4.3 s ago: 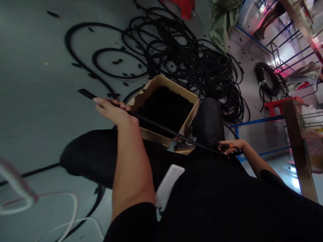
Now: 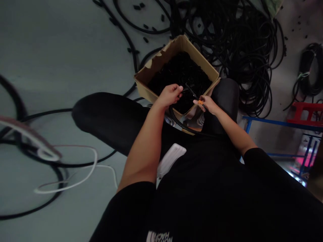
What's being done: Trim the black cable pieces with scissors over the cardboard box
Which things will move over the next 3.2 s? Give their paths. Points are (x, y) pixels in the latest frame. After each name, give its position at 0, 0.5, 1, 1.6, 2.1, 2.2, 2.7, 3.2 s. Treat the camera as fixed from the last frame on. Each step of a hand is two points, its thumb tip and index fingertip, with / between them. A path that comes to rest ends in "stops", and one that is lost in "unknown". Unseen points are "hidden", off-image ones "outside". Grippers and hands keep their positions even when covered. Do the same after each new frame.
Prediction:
orange and black scissors: (198, 99) (198, 99) (196, 99) (196, 97) (195, 98) (197, 99) (197, 99) (192, 104)
long black cable: (171, 110) (170, 111) (178, 108) (178, 110) (176, 109) (176, 109) (182, 103) (179, 101)
left hand: (189, 86)/(179, 92) (189, 90)/(178, 93) (192, 89)/(182, 89) (195, 90)/(186, 92) (192, 88)/(183, 91) (191, 88)/(183, 92) (182, 75)/(175, 80) (171, 67)/(167, 74)
right hand: (185, 99)/(198, 101) (186, 100)/(199, 101) (183, 101)/(192, 100) (183, 95)/(191, 99) (181, 100)/(196, 100) (182, 101)/(197, 100) (186, 106)/(191, 103) (187, 115)/(189, 106)

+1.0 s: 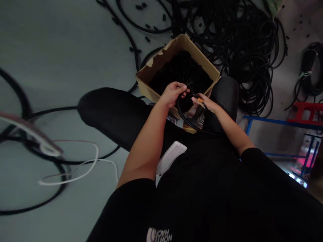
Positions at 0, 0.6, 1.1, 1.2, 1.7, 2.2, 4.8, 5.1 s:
orange and black scissors: (197, 97) (197, 96) (196, 97) (197, 97) (198, 97) (193, 102) hidden (200, 100)
long black cable: (179, 106) (178, 108) (177, 107) (177, 107) (183, 101) (179, 99) (185, 94) (187, 96)
left hand: (192, 87)/(183, 87) (196, 89)/(186, 91) (193, 86)/(184, 90) (192, 86)/(184, 90) (183, 74)/(176, 78) (172, 66)/(168, 73) (186, 77)/(179, 73) (190, 84)/(185, 82)
right hand: (184, 99)/(193, 99) (183, 93)/(191, 97) (182, 99)/(197, 98) (183, 100)/(198, 99) (187, 104)/(192, 102) (187, 113)/(190, 105) unknown

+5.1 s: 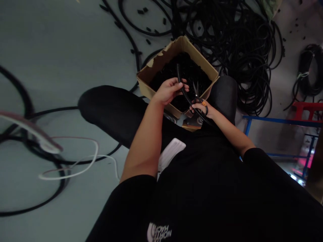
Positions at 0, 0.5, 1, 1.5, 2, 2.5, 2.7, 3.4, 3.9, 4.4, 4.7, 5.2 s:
long black cable: (185, 95) (179, 105) (180, 109) (175, 109) (171, 108) (174, 108) (175, 107) (177, 109) (173, 109) (182, 106) (182, 107) (179, 109)
left hand: (188, 84)/(183, 82) (188, 86)/(182, 92) (194, 92)/(184, 93) (190, 93)/(181, 92) (185, 90)/(175, 91) unknown
right hand: (187, 105)/(192, 103) (191, 104)/(196, 98) (187, 100)/(196, 99) (186, 96)/(197, 99) (193, 100)/(199, 101) (187, 100)/(198, 102) (185, 103)/(194, 101) (182, 99)/(192, 99) (186, 101)/(197, 101) (186, 105)/(193, 102) (188, 103)/(196, 102) (182, 100)/(193, 101)

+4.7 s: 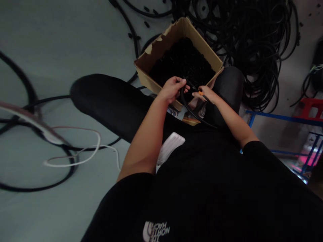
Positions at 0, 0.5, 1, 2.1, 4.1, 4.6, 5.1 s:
orange and black scissors: (198, 91) (198, 89) (196, 89) (199, 89) (203, 95) (192, 100) (190, 99)
long black cable: (183, 99) (179, 101) (179, 102) (175, 100) (165, 100) (182, 94) (178, 94)
left hand: (186, 82)/(181, 82) (192, 81)/(183, 82) (194, 83)/(185, 85) (188, 80)/(178, 81) (176, 73)/(175, 83) (196, 88)/(183, 87) (190, 79)/(174, 82)
right hand: (189, 95)/(198, 94) (183, 92)/(195, 93) (183, 92)/(194, 91) (185, 89)/(199, 93) (193, 102)/(199, 97) (181, 104)/(187, 97) (186, 102)/(188, 97)

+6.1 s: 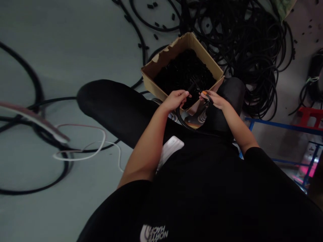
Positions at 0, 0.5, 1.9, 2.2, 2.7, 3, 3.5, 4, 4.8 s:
left hand: (193, 91)/(190, 98) (189, 90)/(184, 98) (192, 89)/(188, 90) (193, 93)/(191, 92) (192, 94)/(191, 93) (192, 96)/(192, 94) (190, 91)/(187, 90) (191, 88)/(180, 90) (196, 94)/(186, 94)
right hand: (194, 94)/(200, 94) (192, 93)/(205, 96) (190, 96)/(198, 98) (190, 95)/(198, 98) (191, 96)/(197, 98) (190, 95)/(198, 98) (188, 95)/(201, 98) (188, 98)/(198, 100) (186, 97)/(195, 99)

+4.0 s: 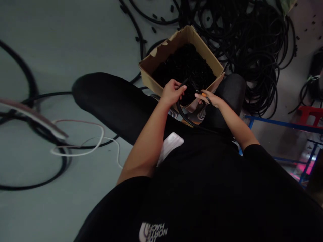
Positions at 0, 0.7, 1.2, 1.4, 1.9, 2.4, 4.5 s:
long black cable: (178, 104) (182, 107) (180, 105) (178, 105) (187, 105) (184, 103) (177, 106)
left hand: (191, 85)/(179, 86) (196, 91)/(185, 91) (194, 87)/(182, 89) (193, 86)/(181, 88) (195, 87)/(184, 89) (192, 87)/(184, 86) (191, 87)/(184, 89)

